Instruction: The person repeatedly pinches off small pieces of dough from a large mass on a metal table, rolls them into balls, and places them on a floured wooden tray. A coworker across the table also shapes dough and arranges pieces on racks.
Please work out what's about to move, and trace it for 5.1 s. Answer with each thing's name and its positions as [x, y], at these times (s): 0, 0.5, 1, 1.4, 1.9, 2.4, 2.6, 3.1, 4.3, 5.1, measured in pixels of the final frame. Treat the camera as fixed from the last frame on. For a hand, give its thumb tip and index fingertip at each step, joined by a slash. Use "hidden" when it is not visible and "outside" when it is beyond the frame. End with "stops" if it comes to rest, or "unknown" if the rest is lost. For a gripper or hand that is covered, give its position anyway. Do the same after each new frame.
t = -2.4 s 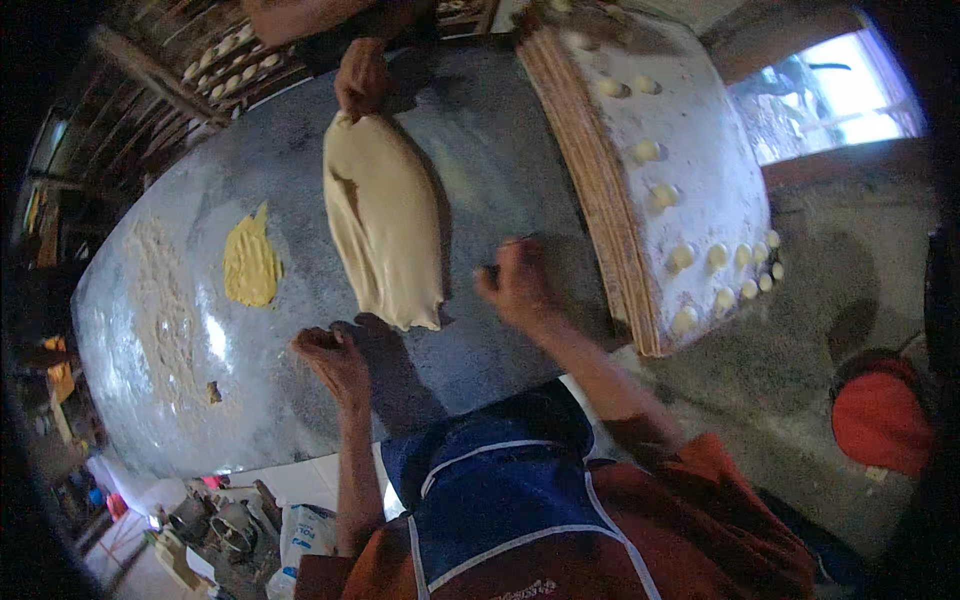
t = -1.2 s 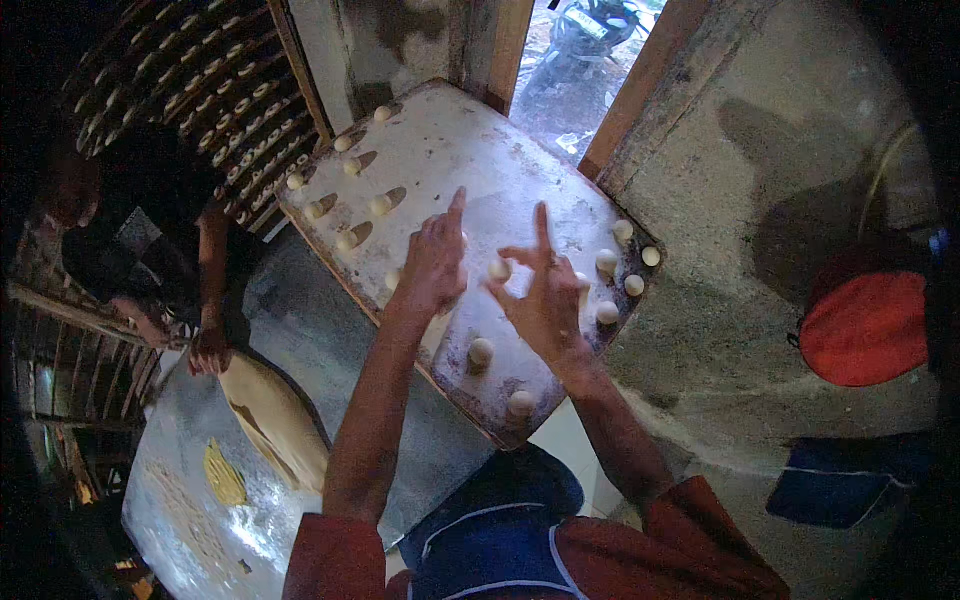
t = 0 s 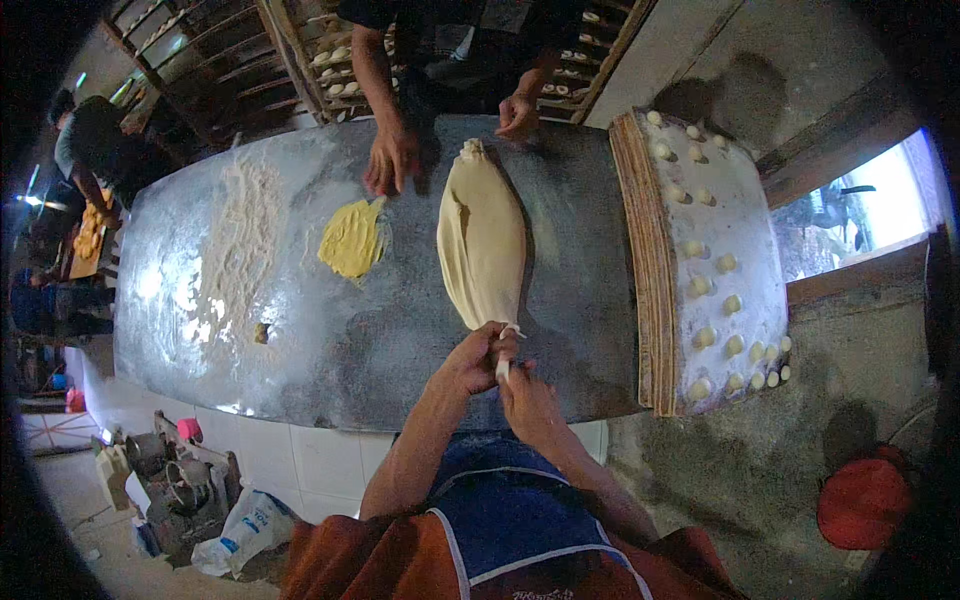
small dough ball: hidden hidden [396, 374] [384, 343] [412, 372] [354, 380] [373, 376] [739, 254] [749, 269] [749, 269]
small dough ball: [502, 369] [428, 347] [548, 377] [560, 337] [535, 370] [581, 357] [552, 377] [664, 343] [756, 308] [756, 308]
left hand: [499, 322]/[520, 334] [484, 408]/[474, 402] [399, 363]/[385, 349] [401, 339]/[387, 338] [417, 364]/[405, 362] [371, 374]/[365, 368] [383, 375]/[377, 363] [728, 265]/[761, 244] [489, 389]/[486, 376] [494, 398]/[491, 388]
right hand: [496, 388]/[503, 378] [409, 331]/[416, 356] [546, 355]/[560, 334] [544, 332]/[557, 321] [529, 363]/[543, 354] [566, 346]/[576, 343] [551, 365]/[560, 364] [671, 355]/[690, 336] [488, 327]/[473, 342] [433, 371]/[428, 362]

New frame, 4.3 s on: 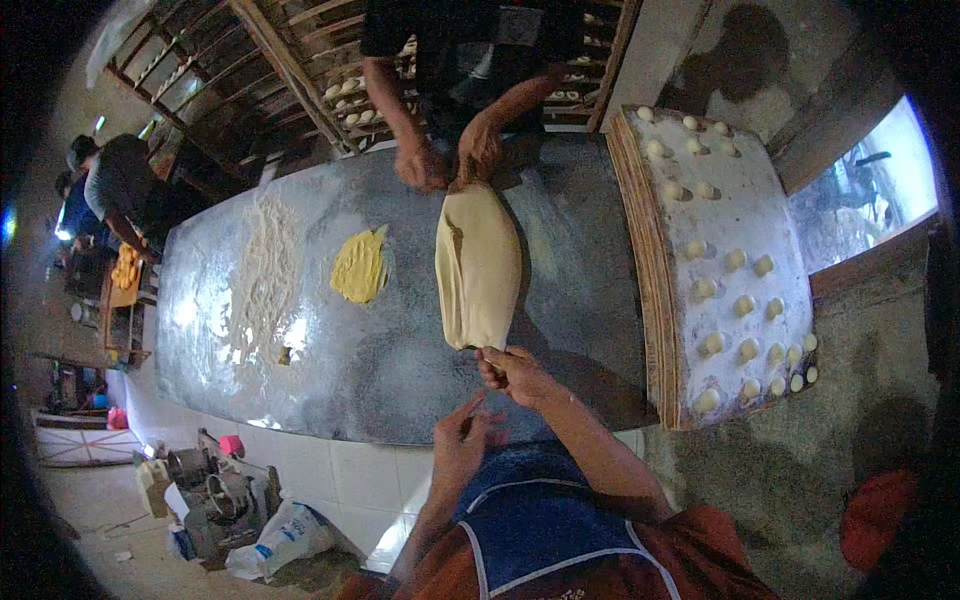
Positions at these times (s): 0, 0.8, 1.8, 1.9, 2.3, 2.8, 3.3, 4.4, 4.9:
small dough ball: hidden hidden [408, 357] [426, 389] [416, 396] [378, 391] [798, 234] [781, 265] [781, 265]
small dough ball: hidden [451, 367] [541, 335] [541, 384] [561, 388] [569, 364] [783, 313] stops
left hand: [484, 406]/[484, 393] [497, 414]/[495, 404] [421, 341]/[410, 341] [439, 379]/[426, 378] [419, 391]/[415, 387] [389, 395]/[397, 381] [793, 244]/[824, 213] [472, 371]/[464, 349] [469, 337]/[474, 351]
right hand: [485, 345]/[473, 361] [436, 389]/[432, 381] [527, 343]/[535, 326] [530, 379]/[541, 359] [551, 386]/[563, 369] [560, 368]/[569, 366] [786, 326]/[813, 309] [475, 340]/[462, 351] [467, 431]/[468, 423]

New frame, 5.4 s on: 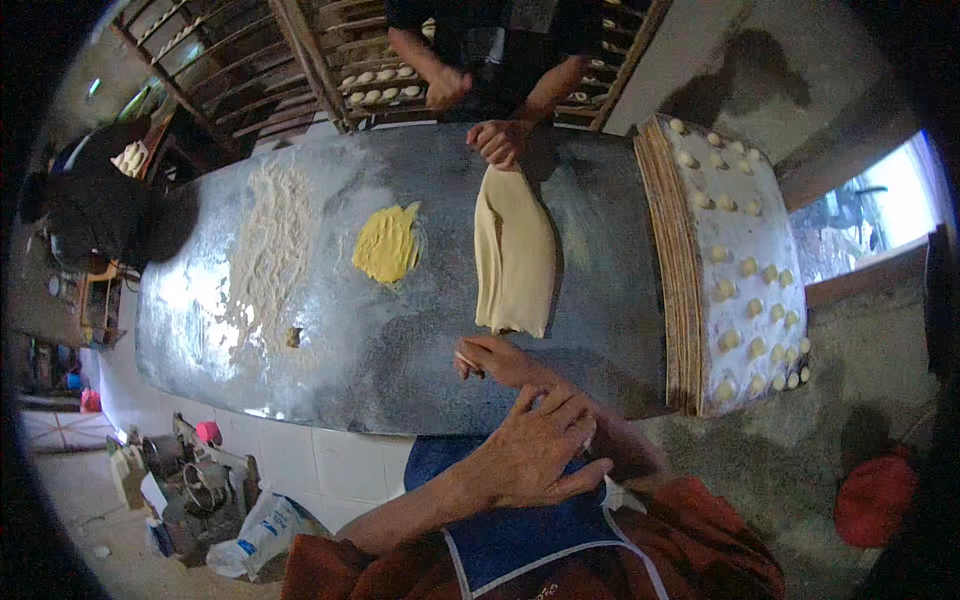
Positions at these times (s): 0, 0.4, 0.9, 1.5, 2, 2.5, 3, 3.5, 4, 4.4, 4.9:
small dough ball: [582, 446] [431, 356] [445, 353] [404, 343] [412, 377] [762, 270] [802, 286] stops
small dough ball: [466, 360] [579, 371] [545, 362] [588, 335] [585, 384] [663, 351] [805, 320] stops
small dough ball: hidden hidden hidden hidden hidden hidden hidden hidden hidden [506, 363] [542, 389]
left hand: [574, 439]/[573, 430] [427, 335]/[411, 327] [457, 338]/[445, 336] [417, 334]/[408, 331] [430, 383]/[413, 368] [771, 283]/[798, 272] [789, 314]/[816, 286] [527, 317]/[509, 311] [523, 334]/[540, 343] [515, 339]/[521, 343] [470, 386]/[464, 364]
right hand: [459, 356]/[451, 354] [575, 354]/[583, 337] [535, 356]/[548, 346] [583, 330]/[592, 321] [579, 380]/[587, 376] [674, 353]/[678, 333] [813, 331]/[839, 331] [644, 398]/[638, 381] [535, 366]/[536, 368] [504, 371]/[494, 365] [523, 404]/[525, 385]

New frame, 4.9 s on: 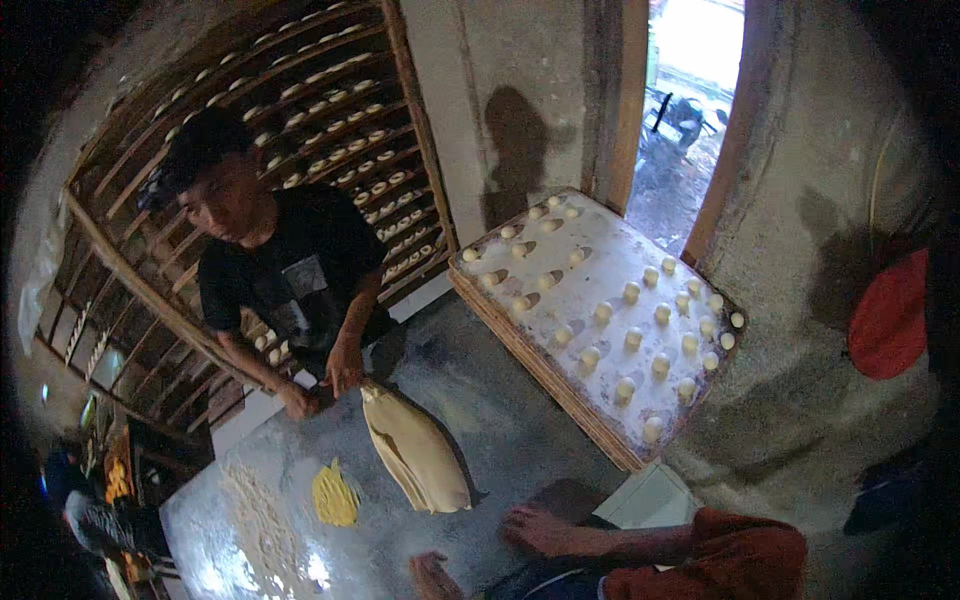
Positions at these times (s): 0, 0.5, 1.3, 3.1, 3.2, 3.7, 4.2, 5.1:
small dough ball: [430, 570] [429, 566] hidden [620, 243] [602, 241] stops
small dough ball: [518, 526] [535, 507] [539, 461] [657, 217] [625, 232] stops
left hand: [457, 559]/[441, 547] [436, 557]/[420, 549] [429, 550]/[415, 543] [624, 262]/[624, 219] [599, 304]/[589, 258] [458, 516]/[433, 507] [468, 522]/[478, 524] [486, 572]/[481, 562]
right hand: [508, 547]/[500, 534] [520, 515]/[520, 500] [530, 476]/[535, 466] [649, 218]/[667, 175] [631, 253]/[651, 210] [549, 504]/[544, 482] [475, 514]/[482, 519] [514, 537]/[499, 524]

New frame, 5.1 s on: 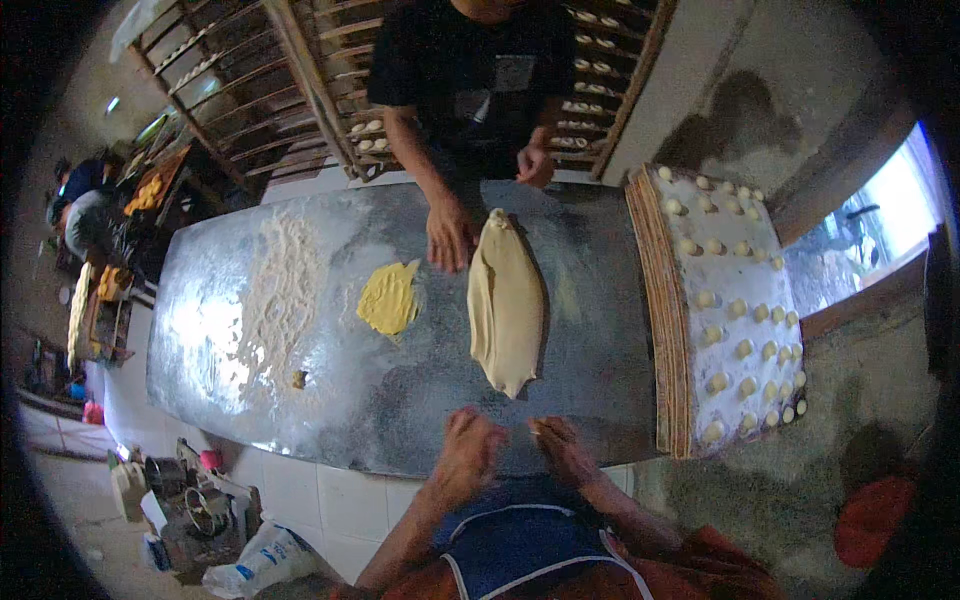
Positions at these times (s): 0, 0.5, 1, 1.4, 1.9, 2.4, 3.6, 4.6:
small dough ball: [483, 436] [459, 430] [429, 395] [420, 390] [434, 422] [521, 435] [672, 466] [717, 430]
small dough ball: [535, 429] [551, 438] [571, 387] [560, 376] [573, 427] [582, 444] [676, 492] [701, 483]
left hand: [502, 464]/[501, 450] [462, 419]/[451, 416] [444, 399]/[435, 397] [437, 395]/[429, 387] [436, 421]/[433, 411] [524, 445]/[541, 431] [652, 484]/[683, 461] [699, 438]/[726, 420]
right hand: [530, 442]/[525, 422] [538, 436]/[551, 422] [555, 396]/[565, 390] [557, 391]/[568, 385] [565, 417]/[571, 415] [580, 456]/[583, 438] [666, 504]/[674, 484] [695, 493]/[706, 472]

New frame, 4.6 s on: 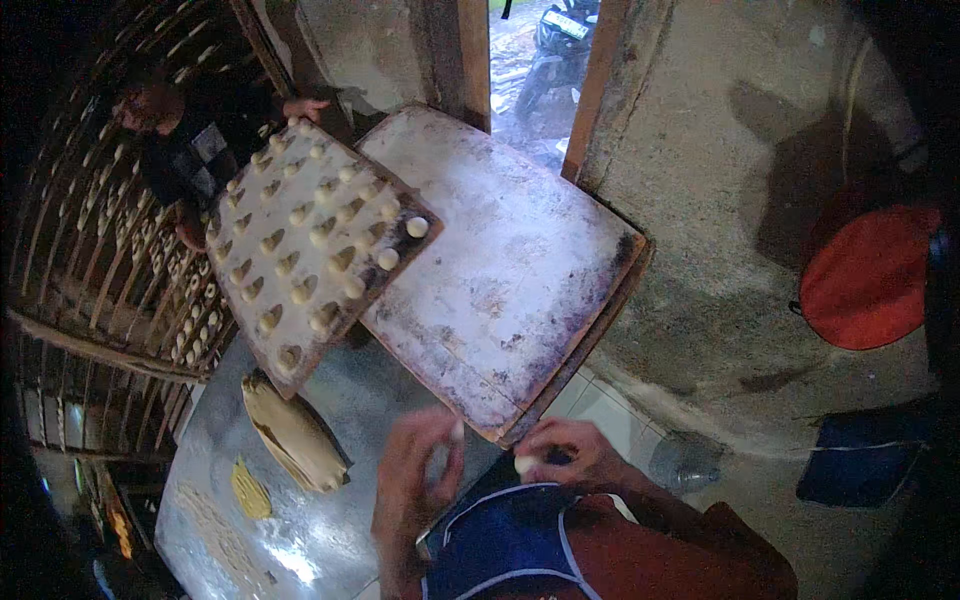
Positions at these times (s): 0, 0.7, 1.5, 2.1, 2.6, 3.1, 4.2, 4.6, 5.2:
small dough ball: [456, 432] [439, 350] stops
small dough ball: [526, 465] [483, 395] stops
small dough ball: hidden hidden hidden hidden hidden [382, 562] [335, 539] [378, 521] [341, 517]
small dough ball: hidden hidden hidden hidden [353, 569] [412, 498] [406, 459] [394, 508] [389, 466]
left hand: [457, 445]/[456, 414] [355, 476]/[319, 465] [301, 493]/[271, 481] [334, 522]/[345, 513] [361, 497]/[371, 497] [399, 564]/[392, 556] [337, 530]/[329, 526] [386, 528]/[375, 516] [348, 511]/[333, 512]
right hand: [526, 480]/[522, 449] [390, 455]/[363, 478] [339, 517]/[332, 511] [332, 496]/[342, 497] [348, 578]/[347, 573] [400, 511]/[403, 502] [398, 462]/[396, 450] [392, 516]/[391, 507] [388, 474]/[384, 458]

